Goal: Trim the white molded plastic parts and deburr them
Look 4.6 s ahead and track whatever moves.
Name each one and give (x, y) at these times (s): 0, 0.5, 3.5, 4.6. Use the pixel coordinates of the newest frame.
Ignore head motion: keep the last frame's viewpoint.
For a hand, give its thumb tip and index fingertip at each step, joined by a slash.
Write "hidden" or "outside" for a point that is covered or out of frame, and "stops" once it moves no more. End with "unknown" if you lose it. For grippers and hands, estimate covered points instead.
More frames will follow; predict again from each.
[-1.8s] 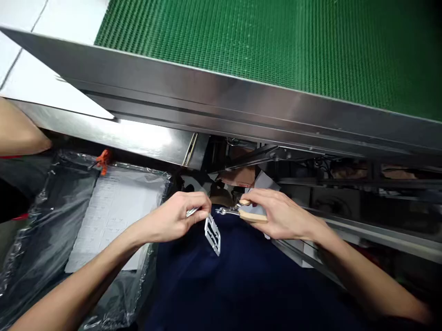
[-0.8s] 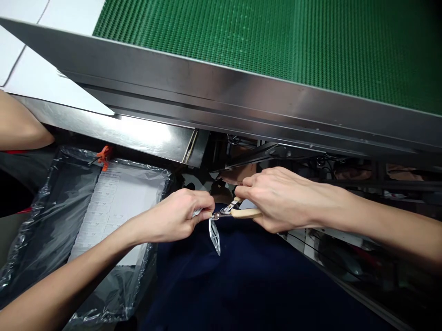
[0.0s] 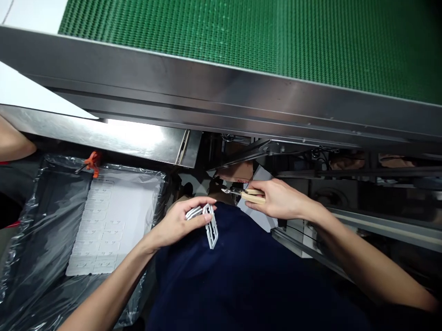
beige-handled cutting pliers: (244, 192) (231, 200) (300, 191) (237, 195)
bunch of white plastic frames: (207, 222) (193, 222) (255, 211) (218, 194)
left hand: (211, 217)/(215, 202) (198, 205)/(211, 196) (284, 194)/(269, 186) (217, 187)/(211, 195)
right hand: (250, 204)/(255, 201) (238, 208)/(236, 199) (276, 220)/(306, 182) (229, 208)/(237, 189)

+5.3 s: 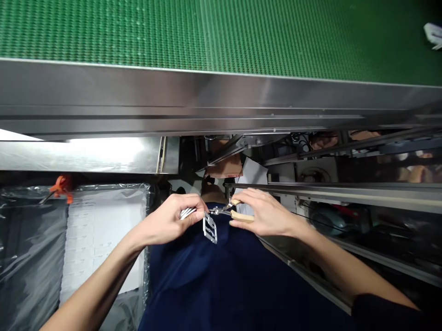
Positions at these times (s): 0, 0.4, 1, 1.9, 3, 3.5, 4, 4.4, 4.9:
beige-handled cutting pliers: (232, 210) (235, 209) (238, 214) outside hidden hidden (270, 174) (212, 190) (218, 195)
bunch of white plastic frames: (205, 223) (208, 221) (212, 225) hidden hidden hidden (216, 192) (190, 198) (193, 211)
right hand: (231, 225)/(231, 206) (239, 218)/(240, 204) (252, 211)/(254, 210) (399, 211)/(408, 204) outside outside (254, 186)/(253, 191) (207, 198)/(209, 201) (208, 212)/(214, 204)

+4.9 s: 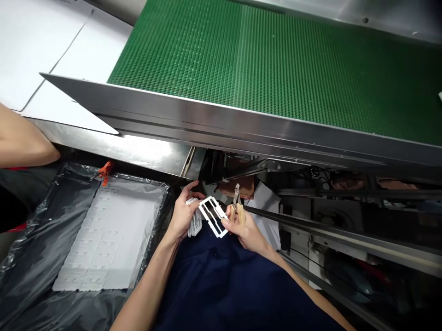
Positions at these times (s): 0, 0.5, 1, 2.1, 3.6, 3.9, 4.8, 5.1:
beige-handled cutting pliers: (238, 206) (247, 213) (243, 214) (233, 191) (168, 148) stops
bunch of white plastic frames: (208, 217) (216, 233) (215, 247) (205, 245) (183, 248) (192, 252) (213, 264) (214, 264)
slim deburring knife: (188, 162) (188, 162) (188, 162) (188, 162) hidden (218, 198) (233, 252) (234, 251)
left hand: (205, 197)/(201, 186) (206, 210)/(219, 203) (210, 223)/(220, 215) (208, 218)/(209, 206) (200, 242)/(182, 227) (207, 244)/(196, 231) (228, 256)/(220, 245) (229, 257)/(220, 246)
right hand: (222, 221)/(228, 217) (239, 224)/(239, 217) (244, 216)/(240, 208) (227, 199)/(233, 198) unknown

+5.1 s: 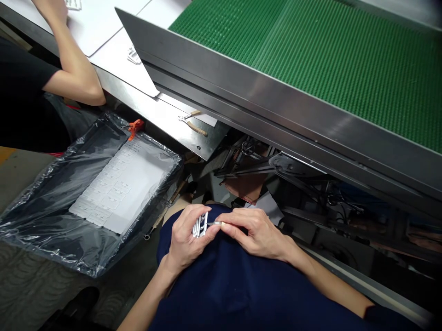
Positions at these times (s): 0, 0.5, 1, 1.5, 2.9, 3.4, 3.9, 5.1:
bunch of white plastic frames: (200, 224) (202, 224) (206, 226) (205, 215) (207, 217) (209, 219) (210, 217) (211, 215)
slim deburring knife: (221, 223) (223, 222) (225, 218) (226, 202) (227, 211) (228, 211) (233, 205) (233, 203)
left hand: (215, 225)/(211, 211) (216, 224)/(212, 210) (218, 222)/(217, 211) (218, 222)/(209, 197) (221, 220)/(215, 206) (221, 220)/(217, 207) (220, 229)/(213, 209) (225, 229)/(215, 208)
right hand: (225, 228)/(216, 225) (226, 228)/(217, 224) (228, 226)/(219, 223) (209, 219)/(212, 209) (231, 219)/(226, 222) (232, 219)/(228, 223) (214, 226)/(211, 205) (219, 221)/(210, 202)

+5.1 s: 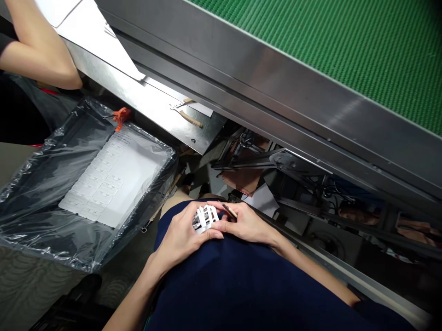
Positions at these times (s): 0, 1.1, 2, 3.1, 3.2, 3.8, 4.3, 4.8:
slim deburring knife: (229, 211) (223, 223) (221, 225) (228, 214) (230, 212) (232, 210) (228, 209) (227, 206)
right hand: (214, 226)/(204, 203) (228, 224)/(225, 230) (225, 227)/(228, 237) (212, 221)/(209, 212) (213, 220)/(210, 213) (217, 218)/(213, 212) (217, 217)/(214, 211) (228, 207)/(223, 210)

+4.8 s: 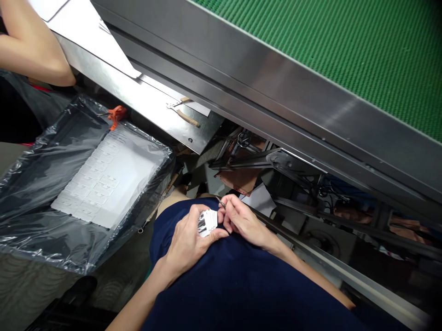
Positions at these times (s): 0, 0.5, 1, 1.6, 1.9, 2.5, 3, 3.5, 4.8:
bunch of white plastic frames: (208, 222) (206, 226) (202, 222) (201, 223) (201, 223) (201, 225) (201, 225) (196, 228) (204, 225)
slim deburring knife: (224, 205) (222, 216) (223, 219) (218, 222) (217, 222) (211, 223) (211, 222) (219, 226) (222, 227)
left hand: (225, 230)/(209, 213) (222, 233)/(209, 215) (220, 233)/(205, 211) (219, 236)/(203, 212) (219, 236)/(204, 213) (217, 233)/(204, 215) (217, 235)/(204, 215) (210, 242)/(201, 218) (215, 227)/(211, 214)
right hand: (225, 207)/(220, 210) (210, 221)/(216, 219) (216, 220)/(216, 219) (208, 228)/(218, 226) (207, 226)/(218, 227) (208, 229)/(214, 226) (207, 229)/(215, 228) (205, 234)/(201, 216) (222, 228)/(221, 226)

